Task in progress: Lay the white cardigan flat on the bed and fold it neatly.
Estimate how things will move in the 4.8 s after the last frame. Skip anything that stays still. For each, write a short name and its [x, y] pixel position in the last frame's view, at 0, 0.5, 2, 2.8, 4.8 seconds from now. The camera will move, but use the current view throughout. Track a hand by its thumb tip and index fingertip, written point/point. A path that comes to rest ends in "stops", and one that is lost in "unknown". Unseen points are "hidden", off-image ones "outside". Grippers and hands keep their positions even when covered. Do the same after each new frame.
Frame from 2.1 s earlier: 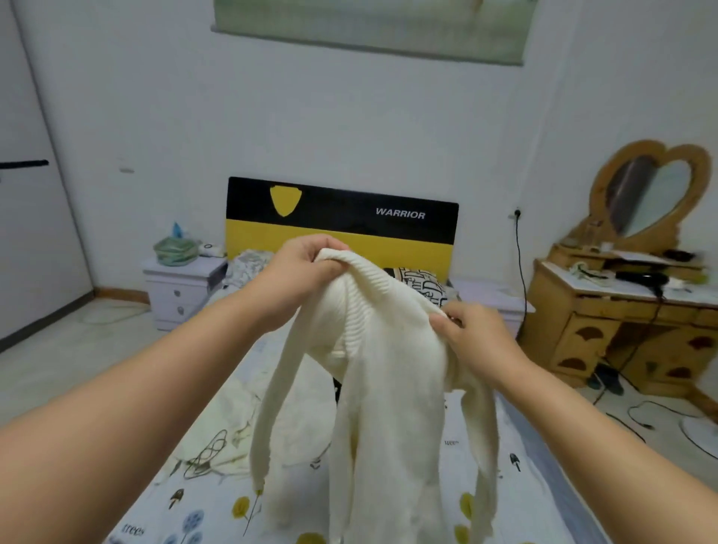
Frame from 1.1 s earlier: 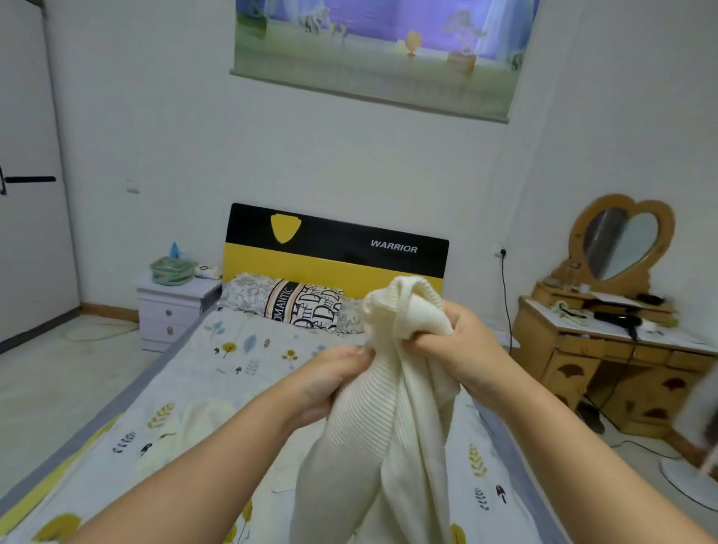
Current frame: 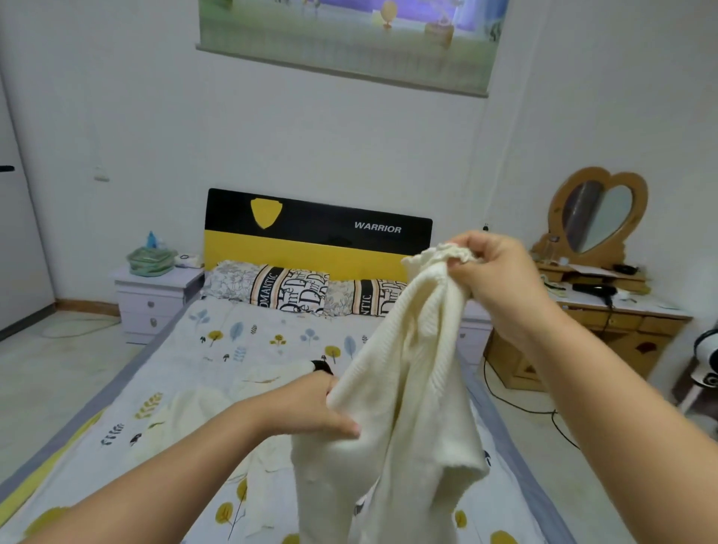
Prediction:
white buttoned cardigan: [398, 415] [400, 427] [404, 410] [398, 408] [365, 510]
left hand: [362, 430]/[359, 422] [312, 329]/[310, 335] [425, 316]/[439, 311] [300, 263]/[297, 276] [284, 274]/[250, 274]
right hand: [442, 265]/[432, 259] [529, 315]/[515, 305] [420, 288]/[433, 272] [553, 300]/[540, 300] [515, 280]/[526, 298]

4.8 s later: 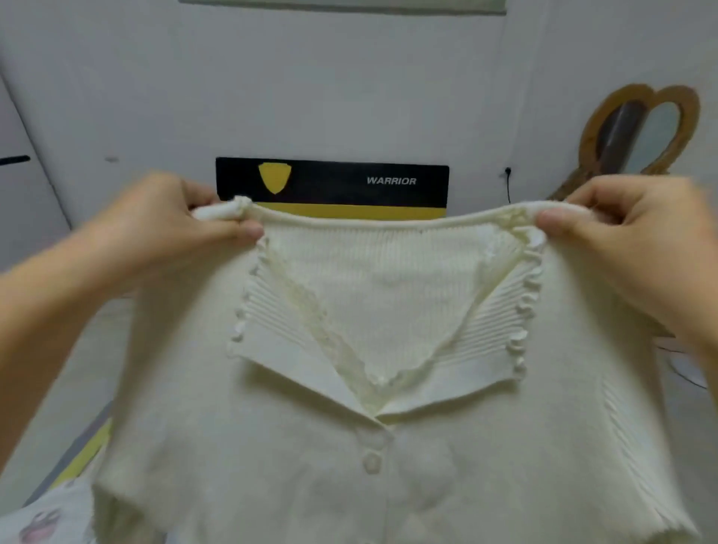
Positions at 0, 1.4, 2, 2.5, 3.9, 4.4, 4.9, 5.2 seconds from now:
white buttoned cardigan: [376, 449] [353, 521] [354, 518] [354, 525] [359, 511] [361, 515] stops
left hand: [273, 220]/[241, 225] [290, 466]/[276, 465] [329, 512]/[317, 488] [267, 540]/outside [311, 428]/[306, 432] [309, 456]/[306, 442] [323, 455]/[322, 445] [367, 507]/[365, 471]
right hand: [532, 200]/[546, 222] [404, 458]/[419, 458] [382, 506]/[389, 491] outside/[369, 536] [409, 516]/[395, 502] [398, 520]/[398, 509] [411, 514]/[415, 497] [385, 527]/[395, 495]

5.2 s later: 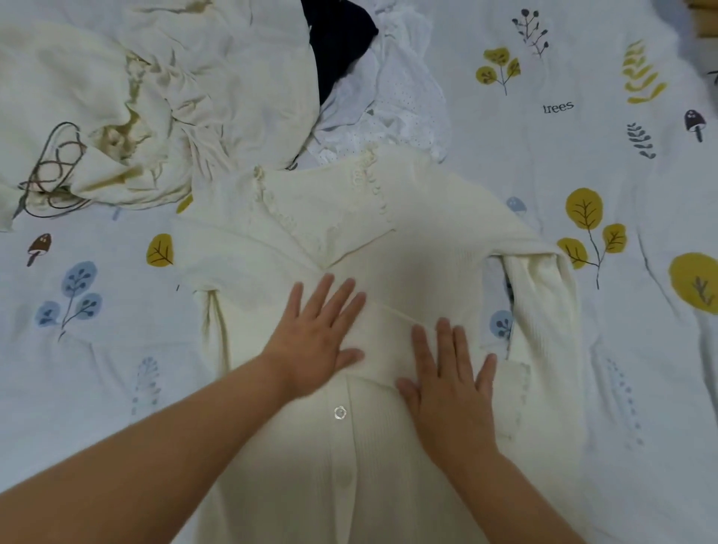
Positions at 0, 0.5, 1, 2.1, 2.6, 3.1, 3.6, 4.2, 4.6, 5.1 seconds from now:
white buttoned cardigan: [359, 359] [355, 365] [353, 410] [338, 373] [342, 367] [345, 370] [344, 371] [343, 364] [336, 367] [336, 381]
left hand: [364, 339]/[361, 279] [421, 376]/[421, 320] [420, 291]/[432, 300] [292, 320]/[286, 338] [301, 357]/[311, 360] [274, 401]/[272, 389] [250, 428]/[276, 370] [301, 415]/[297, 360] [264, 392]/[266, 369] [257, 411]/[253, 369]
right hand: [400, 370]/[421, 320] [571, 329]/[580, 342] [386, 342]/[379, 315] [412, 319]/[408, 342] [423, 251]/[420, 244] [432, 274]/[463, 268] [415, 238]/[392, 216] [371, 270]/[383, 221] [364, 352]/[369, 323] [348, 383]/[361, 333]

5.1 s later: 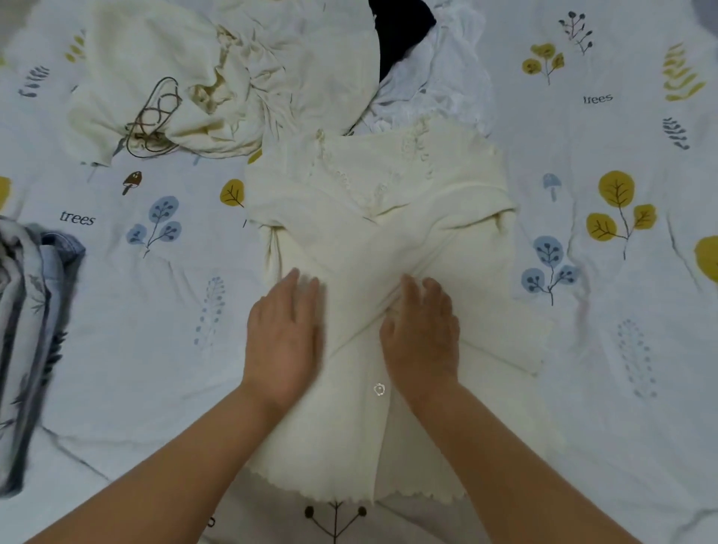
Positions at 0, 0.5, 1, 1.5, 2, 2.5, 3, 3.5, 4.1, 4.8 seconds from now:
white buttoned cardigan: [379, 308] [387, 311] [390, 313] [384, 235] [381, 200] [374, 193] [376, 198] [378, 294] [384, 294] [394, 291]
left hand: [309, 325]/[308, 292] [274, 391]/[313, 340] [253, 417]/[308, 368] [246, 215]/[259, 228] [251, 162]/[258, 158] [337, 226]/[327, 190] [274, 239]/[326, 201] [323, 230]/[316, 216] [329, 189]/[348, 166] [397, 309]/[386, 261]
right hand: [390, 311]/[405, 270] [500, 372]/[464, 316] [554, 406]/[507, 362] [526, 211]/[531, 238] [515, 182]/[512, 167] [417, 227]/[425, 184] [462, 229]/[431, 196] [436, 289]/[442, 257] [477, 217]/[490, 198] [445, 300]/[463, 255]

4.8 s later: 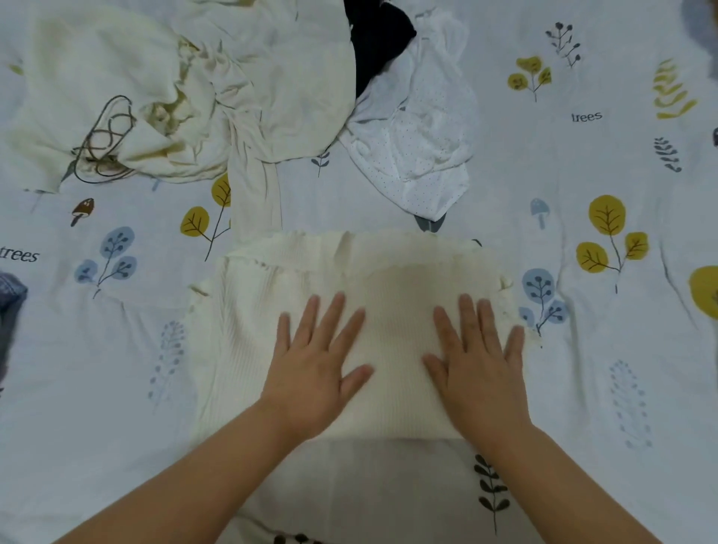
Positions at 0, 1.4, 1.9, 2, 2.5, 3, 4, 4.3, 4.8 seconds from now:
white buttoned cardigan: [370, 337] [307, 338] [295, 339] [295, 342] [304, 345] [270, 346] outside outside outside
left hand: [372, 362]/[361, 303] [287, 319]/[272, 266] [249, 331]/[214, 279] [261, 349]/[231, 299] [245, 342]/[201, 332] [172, 360]/[162, 319] unknown
right hand: [426, 345]/[445, 295] [320, 358]/[293, 320] [294, 348]/[323, 301] [285, 365]/[317, 314] [310, 351]/[356, 326] [248, 374]/[283, 320] unknown

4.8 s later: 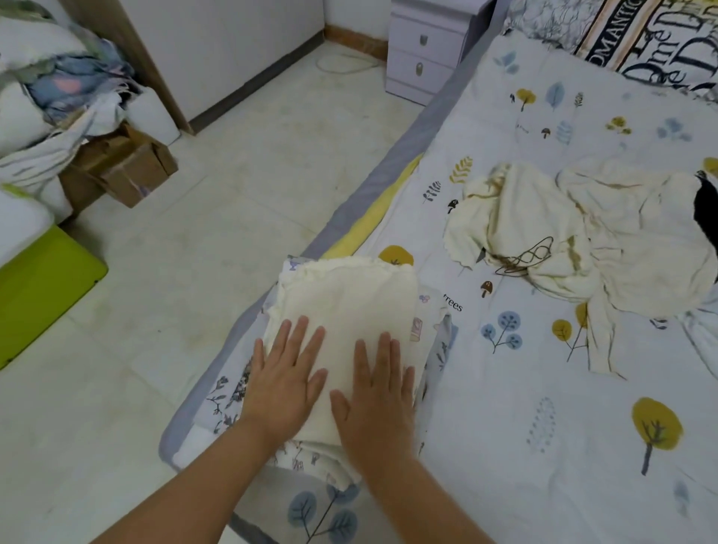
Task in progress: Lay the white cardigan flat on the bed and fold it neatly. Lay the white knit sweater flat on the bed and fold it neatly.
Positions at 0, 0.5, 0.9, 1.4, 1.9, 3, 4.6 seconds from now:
white buttoned cardigan: [340, 342] [331, 312] [331, 312] [331, 312] [331, 312] [331, 312] hidden
white knit sweater with brown lacing: [519, 230] [519, 230] [519, 230] [519, 230] [519, 230] [607, 252] hidden
left hand: [328, 367]/[320, 322] [323, 356]/[312, 327] [457, 360]/[445, 336] [686, 392]/[659, 368] [597, 294]/[591, 278] [580, 236]/[574, 228] unknown
right hand: [330, 399]/[360, 347] [362, 381]/[368, 348] [549, 427]/[526, 396] outside [702, 356]/[678, 338] [693, 361]/[693, 328] unknown

